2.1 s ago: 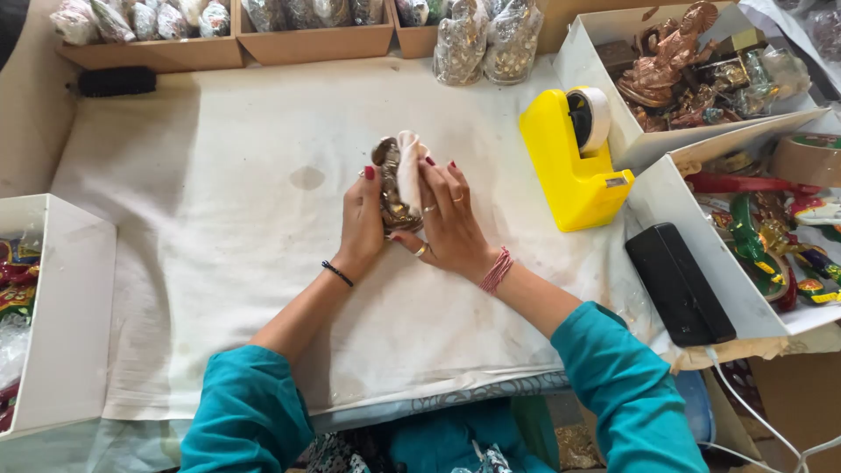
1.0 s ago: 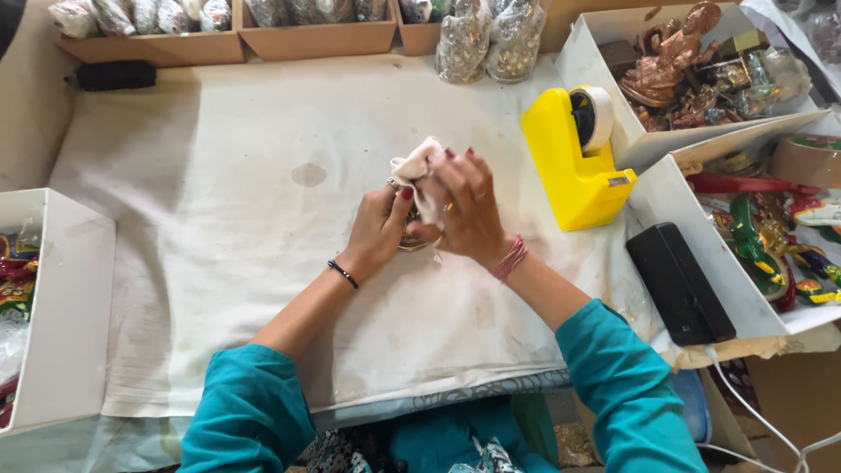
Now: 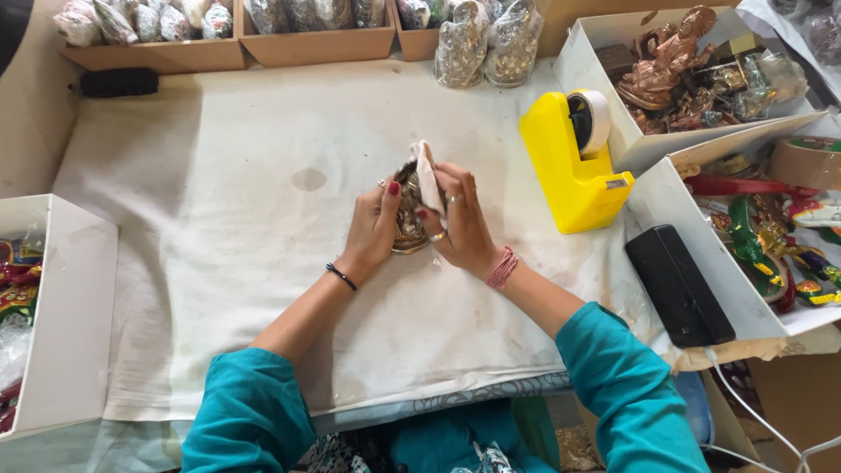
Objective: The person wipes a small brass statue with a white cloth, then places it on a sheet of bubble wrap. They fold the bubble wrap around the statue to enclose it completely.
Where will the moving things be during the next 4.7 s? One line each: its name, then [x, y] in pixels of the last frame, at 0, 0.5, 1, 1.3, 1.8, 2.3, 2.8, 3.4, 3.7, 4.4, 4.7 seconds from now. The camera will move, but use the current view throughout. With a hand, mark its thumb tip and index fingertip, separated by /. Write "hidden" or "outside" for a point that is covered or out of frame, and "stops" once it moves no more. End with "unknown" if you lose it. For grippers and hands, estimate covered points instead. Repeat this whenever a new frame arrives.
small brass statue: [407, 210] [404, 200] [396, 184] [374, 172] [381, 179] [374, 172] [378, 176] [386, 187] [380, 183] [397, 199] [394, 191]
white cloth: [428, 179] [427, 175] [438, 186] [410, 167] [415, 176] [398, 192] [396, 229] [434, 174] [402, 204] [424, 217] [415, 221]
left hand: [395, 182]/[413, 183] [395, 179]/[401, 185] [419, 193]/[401, 172] [374, 165]/[367, 151] [389, 175]/[359, 150] [350, 162]/[353, 159] [388, 185]/[363, 149] [386, 179]/[368, 160] [385, 178]/[368, 160] [408, 199]/[388, 168] [403, 195]/[382, 166]
right hand: [423, 207]/[433, 170] [429, 200]/[433, 186] [433, 187]/[442, 190] [426, 199]/[423, 170] [407, 210]/[413, 197] [416, 231]/[399, 193] [415, 244]/[408, 231] [449, 165]/[443, 158] [413, 205]/[412, 192] [422, 196]/[428, 187] [426, 190]/[432, 194]

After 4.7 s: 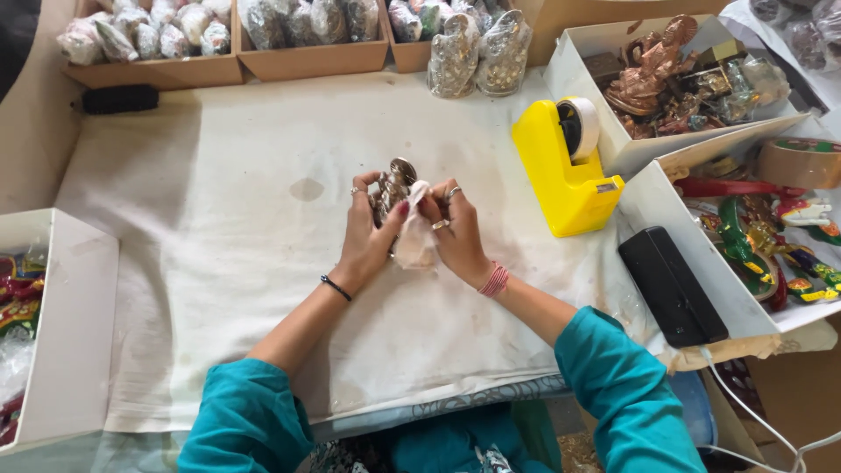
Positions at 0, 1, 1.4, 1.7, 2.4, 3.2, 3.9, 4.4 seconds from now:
small brass statue: [394, 200] [382, 183] [376, 183] [386, 197] [375, 191] [378, 194] [380, 192] [389, 179]
white cloth: [415, 230] [389, 219] [391, 218] [406, 202] [399, 197] [410, 209] [412, 199] [424, 192]
left hand: [403, 204]/[383, 176] [364, 178]/[367, 170] [360, 177]/[366, 171] [365, 180]/[366, 172] [357, 176]/[361, 170] [360, 177]/[360, 169] [353, 176]/[389, 180] [384, 183]/[387, 174]
right hand: [425, 199]/[432, 203] [399, 236]/[387, 219] [407, 233]/[391, 226] [424, 207]/[418, 194] [406, 227]/[396, 208] [426, 221]/[420, 211] [417, 229]/[413, 218] [413, 235]/[401, 229]

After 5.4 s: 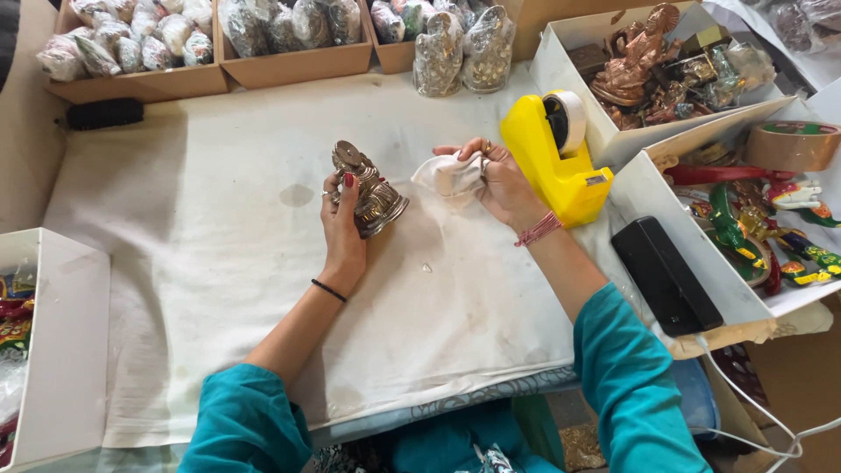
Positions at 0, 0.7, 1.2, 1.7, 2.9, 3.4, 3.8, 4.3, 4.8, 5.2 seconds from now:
white cloth: [449, 175] [452, 170] [446, 158] [392, 202] [386, 197] [402, 189] [398, 182] [398, 180] [385, 192] [382, 202]
right hand: [465, 165]/[463, 155] [455, 172]/[460, 141] [458, 160]/[445, 147] [399, 226]/[381, 221] [394, 223]/[384, 213] [404, 209]/[398, 203] [416, 223]/[378, 206] [409, 214]/[388, 190] [403, 224]/[385, 201] [402, 235]/[374, 216]

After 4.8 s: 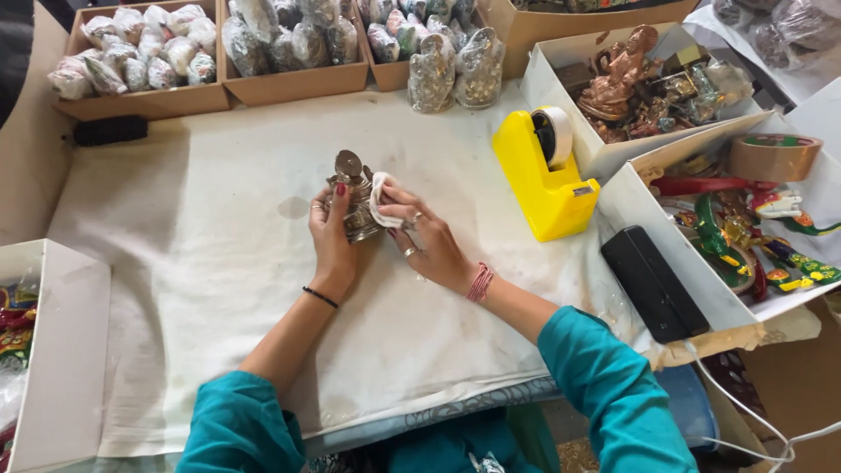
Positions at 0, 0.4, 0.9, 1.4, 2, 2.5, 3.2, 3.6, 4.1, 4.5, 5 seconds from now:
small brass statue: [355, 198] [357, 195] [362, 199] [365, 199] [368, 198] [377, 206] [383, 220] [378, 215] [377, 238] [389, 218] [391, 231]
white cloth: [382, 200] [380, 209] [423, 205] [445, 207] [435, 200] [459, 202] [399, 191] [400, 192] [406, 204] [391, 225] [394, 186]
left hand: [337, 189]/[339, 186] [350, 192]/[346, 182] [352, 196]/[349, 184] [356, 198]/[353, 186] [357, 197]/[355, 185] [367, 204]/[364, 187] [366, 200]/[375, 199] [354, 196]/[369, 197] [366, 207]/[378, 209] [363, 205]/[381, 201] [363, 200]/[381, 201]
right hand: [400, 231]/[382, 208] [398, 242]/[371, 223] [436, 200]/[429, 182] outside [438, 209]/[434, 176] [450, 193]/[448, 185] [366, 254]/[383, 177] [370, 273]/[372, 198] [372, 272]/[372, 195] [372, 287]/[362, 213] [422, 217]/[382, 192]

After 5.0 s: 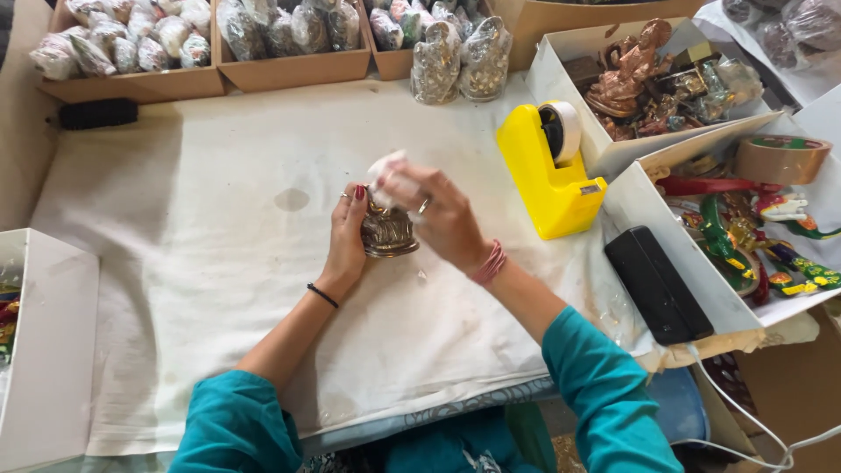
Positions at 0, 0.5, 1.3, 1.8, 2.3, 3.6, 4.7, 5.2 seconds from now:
small brass statue: [386, 223] [375, 222] [377, 203] [378, 204] [380, 205] [389, 219] [375, 205] [373, 211]
white cloth: [389, 177] [372, 178] [420, 245] [433, 302] [437, 179] [405, 181] [400, 221] [394, 197]
left hand: [358, 191]/[376, 192] [350, 190]/[369, 180] [344, 186]/[368, 180] [341, 185]/[366, 183] [344, 187]/[369, 186] [363, 191]/[383, 194] [342, 191]/[367, 190] [343, 192]/[367, 192]
right hand: [419, 209]/[379, 183] [384, 229]/[372, 180] [468, 162]/[423, 177] [447, 322]/[403, 290] [444, 175]/[442, 163] [430, 201]/[409, 171] [412, 243]/[406, 230] [415, 215]/[399, 190]

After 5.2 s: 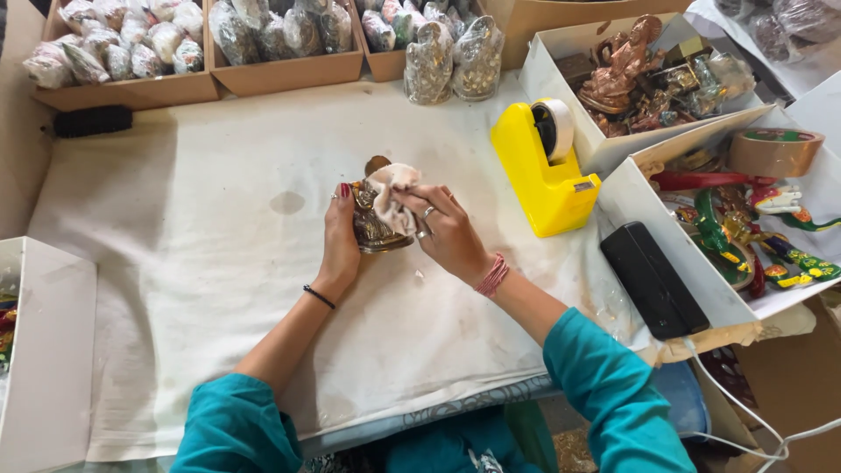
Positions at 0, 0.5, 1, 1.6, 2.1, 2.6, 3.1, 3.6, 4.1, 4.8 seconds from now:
small brass statue: [373, 210] [375, 214] [387, 224] [383, 214] [360, 202] [360, 198] [361, 200] [368, 205] [356, 197] [361, 208]
white cloth: [394, 196] [391, 196] [392, 191] [397, 211] [385, 217] [393, 209] [393, 202] [403, 206] [379, 226] [389, 224]
left hand: [342, 191]/[367, 191] [344, 192]/[368, 189] [358, 196]/[380, 194] [350, 194]/[377, 189] [342, 193]/[351, 191] [335, 187]/[347, 179] [328, 189]/[346, 183] [350, 196]/[356, 185] [328, 190]/[373, 179] [339, 197]/[370, 183]
right hand: [414, 214]/[397, 188] [413, 215]/[394, 188] [423, 209]/[385, 180] [403, 228]/[374, 219] [404, 235]/[381, 221] [412, 232]/[391, 211] [404, 224]/[395, 205] [416, 230]/[407, 207] [380, 258]/[359, 223] [393, 246]/[378, 243]

